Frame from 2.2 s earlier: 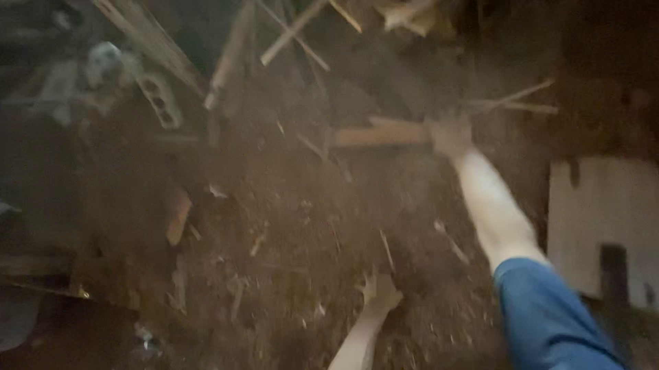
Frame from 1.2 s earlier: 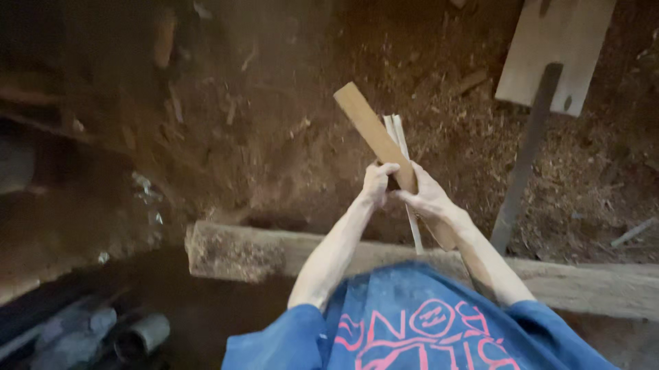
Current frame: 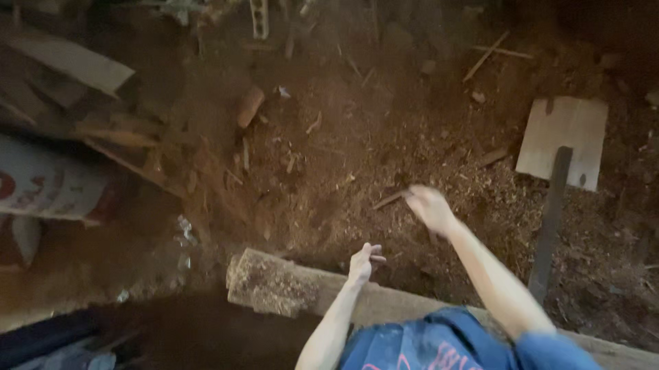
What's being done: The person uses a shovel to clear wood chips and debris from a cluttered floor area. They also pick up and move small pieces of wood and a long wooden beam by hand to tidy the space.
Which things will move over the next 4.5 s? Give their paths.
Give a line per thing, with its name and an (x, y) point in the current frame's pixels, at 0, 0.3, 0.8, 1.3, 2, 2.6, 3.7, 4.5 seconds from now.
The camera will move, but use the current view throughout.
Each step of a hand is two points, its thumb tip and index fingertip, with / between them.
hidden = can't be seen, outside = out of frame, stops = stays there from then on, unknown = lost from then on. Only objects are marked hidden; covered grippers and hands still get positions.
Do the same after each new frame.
shovel with flat square blade: (557, 181) (533, 197) (447, 174) (285, 96) (312, 114) (383, 148) (390, 186) (440, 91)
left hand: (369, 240)/(381, 241) (377, 263)/(374, 255) (393, 271)/(385, 258) (325, 172)/(302, 161) (352, 207)/(334, 188) (409, 225)/(403, 221) (416, 276)/(389, 251) (426, 196)/(451, 170)
right hand: (407, 198)/(408, 185) (495, 321)/(516, 318) (440, 316)/(450, 307) (328, 202)/(333, 188) (353, 270)/(359, 246) (391, 282)/(409, 263) (410, 350)/(420, 313) (488, 212)/(495, 206)

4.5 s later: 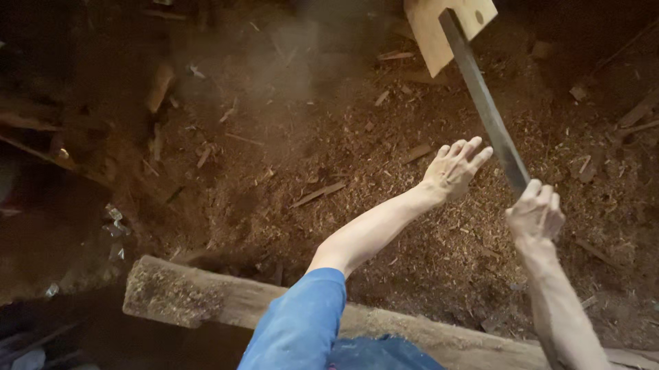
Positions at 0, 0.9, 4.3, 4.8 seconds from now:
shovel with flat square blade: (466, 62) (433, 33) (529, 183) (463, 131)
bunch of thin sticks and wood scraps: (318, 193) (318, 193) (318, 193) (307, 182)
left hand: (457, 176)/(488, 147) (452, 142)/(466, 136) (399, 226)/(399, 209) (316, 222)/(298, 190)
right hand: (526, 195)/(535, 188) (483, 248)/(497, 205) outside/(629, 358) (397, 202)/(415, 180)

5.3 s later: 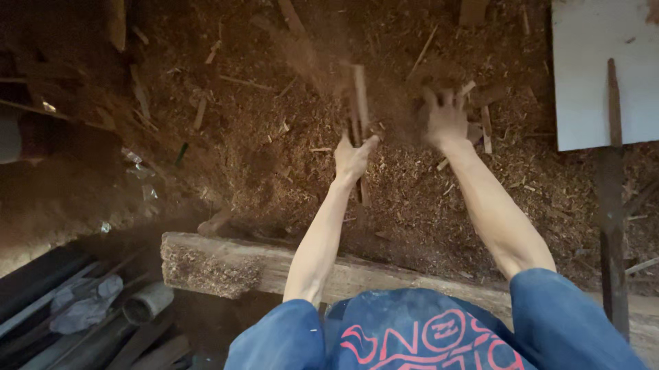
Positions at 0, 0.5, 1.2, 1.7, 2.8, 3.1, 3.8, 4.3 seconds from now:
shovel with flat square blade: (612, 149) (612, 149) (612, 149) (612, 149) (612, 149) (612, 149) outside outside
bunch of thin sticks and wood scraps: (359, 125) (370, 154) (467, 142) (470, 131) hidden hidden hidden hidden
left hand: (375, 140)/(355, 132) (386, 148)/(383, 147) (453, 158)/(434, 133) (442, 138)/(449, 120) (370, 132)/(362, 124) (377, 141)/(367, 124) (381, 178)/(373, 156) (378, 178)/(368, 166)
right hand: (431, 131)/(426, 89) (433, 145)/(430, 125) (446, 142)/(433, 137) (449, 136)/(457, 119) (409, 109)/(407, 111) (537, 181)/(560, 174) (538, 125)/(576, 90) (477, 120)/(476, 87)

